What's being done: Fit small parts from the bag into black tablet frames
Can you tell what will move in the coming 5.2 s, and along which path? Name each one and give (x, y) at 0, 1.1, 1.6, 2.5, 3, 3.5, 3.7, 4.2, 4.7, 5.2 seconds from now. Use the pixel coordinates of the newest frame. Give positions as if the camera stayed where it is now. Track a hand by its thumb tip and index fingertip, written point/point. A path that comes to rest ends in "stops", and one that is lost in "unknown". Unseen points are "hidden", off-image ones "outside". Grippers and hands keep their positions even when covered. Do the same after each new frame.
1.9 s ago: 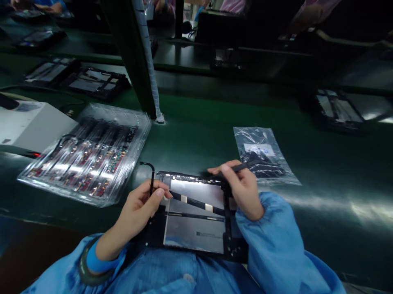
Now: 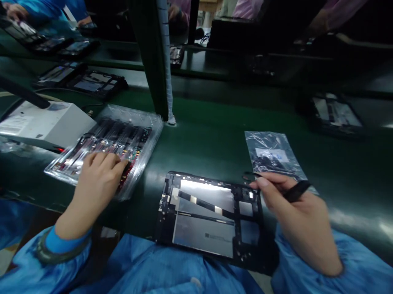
black tablet frame: (208, 217) (209, 215) (210, 215) (210, 215) (207, 217) (210, 211) (210, 213) (210, 217) (197, 196) (180, 170)
black pry tool: (286, 191) hidden hidden hidden (278, 228) (285, 230) (284, 229) (284, 228) (282, 228) (279, 227)
small circuit board with black cable: (125, 172) (247, 193) (246, 193) (247, 193) (249, 192) (259, 179) (259, 180) (259, 184) hidden hidden
left hand: (121, 163)/(125, 162) (201, 194)/(204, 193) (201, 192)/(212, 188) (202, 191)/(212, 188) (209, 184)/(200, 179) (210, 163)/(192, 172) (210, 165)/(193, 174) (211, 170)/(193, 176) unknown
right hand: (258, 180)/(254, 176) (224, 196)/(215, 186) (244, 207)/(229, 194) (242, 204)/(229, 193) (267, 216)/(260, 216) (264, 219)/(257, 224) (264, 221)/(257, 224) (260, 223)/(254, 217) (262, 217)/(251, 213) (258, 216)/(246, 210)

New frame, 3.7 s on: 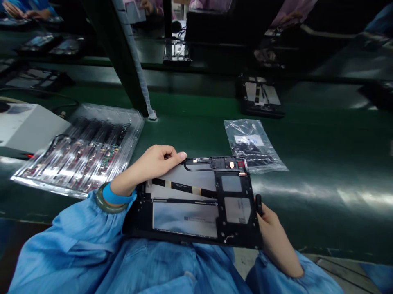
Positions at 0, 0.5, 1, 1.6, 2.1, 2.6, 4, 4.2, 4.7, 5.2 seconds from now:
black tablet frame: (190, 200) (191, 204) (176, 186) (155, 162) (154, 159) (189, 205) stops
black pry tool: (259, 206) (259, 205) (257, 205) (254, 205) (250, 209) (274, 198) (243, 200) (249, 201) (250, 200) (247, 201)
small circuit board with black cable: (233, 164) (234, 168) hidden hidden hidden (224, 165) stops
right hand: (241, 201)/(238, 206) (239, 203)/(235, 199) (239, 197)/(232, 196) (235, 198)/(229, 194) (233, 204)/(226, 192) (259, 187)/(252, 185) (235, 192)/(233, 185) (240, 193)/(237, 187) (239, 191)/(236, 191) (236, 193)/(234, 192)

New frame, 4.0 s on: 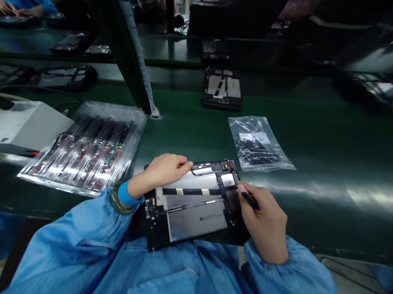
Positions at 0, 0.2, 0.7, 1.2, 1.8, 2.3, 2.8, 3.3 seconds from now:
flat black tray: (192, 208) (192, 208) (192, 208) (192, 208) (192, 208) (192, 208) (192, 208) (192, 200)
black pry tool: (249, 199) (255, 200) (255, 199) (252, 200) (250, 203) (257, 199) (253, 196) (245, 205)
left hand: (192, 164)/(178, 173) (191, 164)/(177, 172) (193, 162)/(181, 172) (191, 159)/(179, 172) (192, 164)/(182, 172) (185, 178)/(189, 178) (186, 178)/(188, 178) (153, 197)/(146, 184)
right hand: (240, 191)/(238, 184) (245, 191)/(242, 186) (245, 190)/(241, 190) (242, 192)/(239, 190) (241, 196)/(240, 196) (250, 191)/(246, 190) (246, 187)/(243, 187) (235, 196)/(233, 190)

